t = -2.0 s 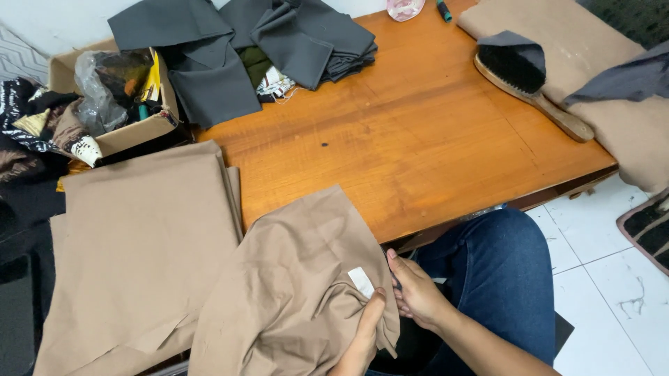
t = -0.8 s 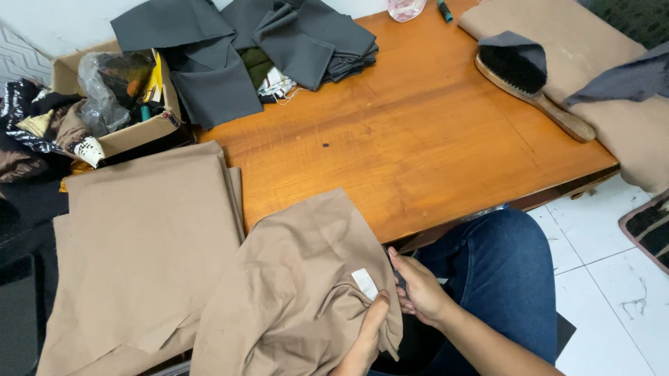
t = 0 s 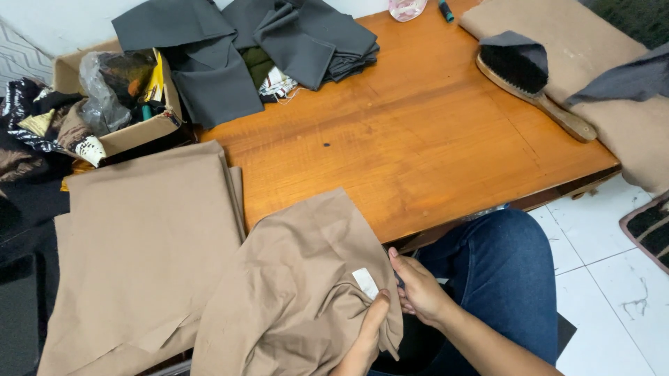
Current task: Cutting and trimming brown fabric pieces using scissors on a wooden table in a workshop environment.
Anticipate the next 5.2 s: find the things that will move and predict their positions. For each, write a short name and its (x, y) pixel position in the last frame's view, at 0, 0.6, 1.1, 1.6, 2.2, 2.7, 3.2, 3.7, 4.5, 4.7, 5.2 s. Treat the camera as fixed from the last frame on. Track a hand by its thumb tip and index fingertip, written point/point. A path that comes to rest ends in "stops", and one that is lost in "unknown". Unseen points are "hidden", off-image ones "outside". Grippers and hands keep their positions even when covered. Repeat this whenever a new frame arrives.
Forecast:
brown fabric piece with white label: (301, 296) (302, 295) (293, 297) (303, 293) (306, 294) (322, 270) (322, 270) (315, 283) (324, 268) stops
small dark thread snips: (398, 278) (403, 286) (402, 290) (411, 291) (409, 287) stops
left hand: (387, 293)/(399, 296) (387, 290)/(401, 298) (374, 268)/(378, 276) (387, 273)/(392, 289) (389, 280)/(393, 281) (395, 256)/(401, 256) (395, 256)/(405, 290) (392, 268)/(403, 269) (397, 254)/(400, 302) stops
right hand: (390, 250)/(393, 287) (396, 267)/(389, 284) (386, 296)/(391, 302) (407, 272)/(402, 296) (405, 266)/(396, 295) (405, 265)/(398, 298) (407, 265)/(400, 296) (405, 267)/(399, 296) (406, 262)/(396, 291) (407, 261)/(391, 287) (407, 260)/(379, 269)

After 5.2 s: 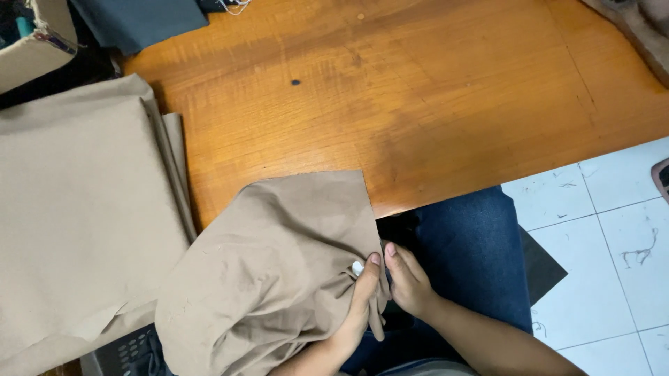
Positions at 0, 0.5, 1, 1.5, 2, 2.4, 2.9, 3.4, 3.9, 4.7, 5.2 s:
brown fabric piece with white label: (279, 268) (279, 270) (280, 272) (280, 273) (281, 273) (282, 276) (281, 277) (282, 277) (284, 278) stops
small dark thread snips: (388, 274) (389, 270) (390, 266) (387, 266) (389, 265) (388, 260) (389, 260) (390, 261) (389, 260) (392, 258) (391, 254)
left hand: (375, 251)/(372, 306) (376, 254)/(377, 310) (375, 255)/(385, 286) (376, 257)/(378, 298) (376, 258)/(386, 271) (377, 261)/(385, 257) (376, 261)/(389, 268) (376, 264)/(375, 244) (379, 266)/(387, 254) (382, 268)/(384, 244) (386, 273)/(387, 245)
right hand: (389, 244)/(356, 249) (389, 242)/(354, 251) (393, 241)/(362, 246) (390, 241)/(365, 262) (393, 240)/(364, 254) (393, 236)/(359, 242) (392, 236)/(364, 242) (394, 235)/(368, 244) (392, 233)/(358, 240) (395, 232)/(365, 237) (397, 227)/(363, 238)

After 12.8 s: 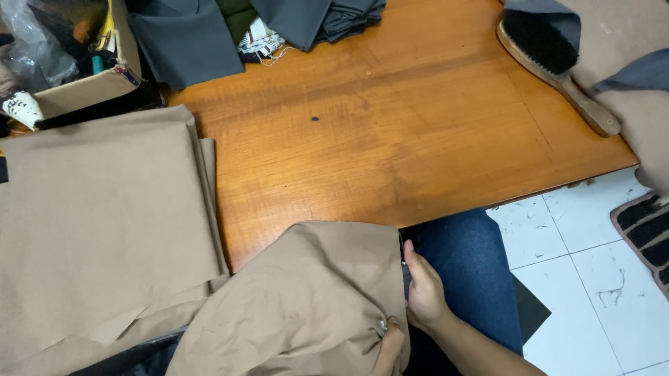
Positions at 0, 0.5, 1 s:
small dark thread snips: (405, 272) (404, 271) (456, 239)
right hand: (409, 243)/(380, 243) (410, 241)/(379, 238) (429, 233)/(419, 237)

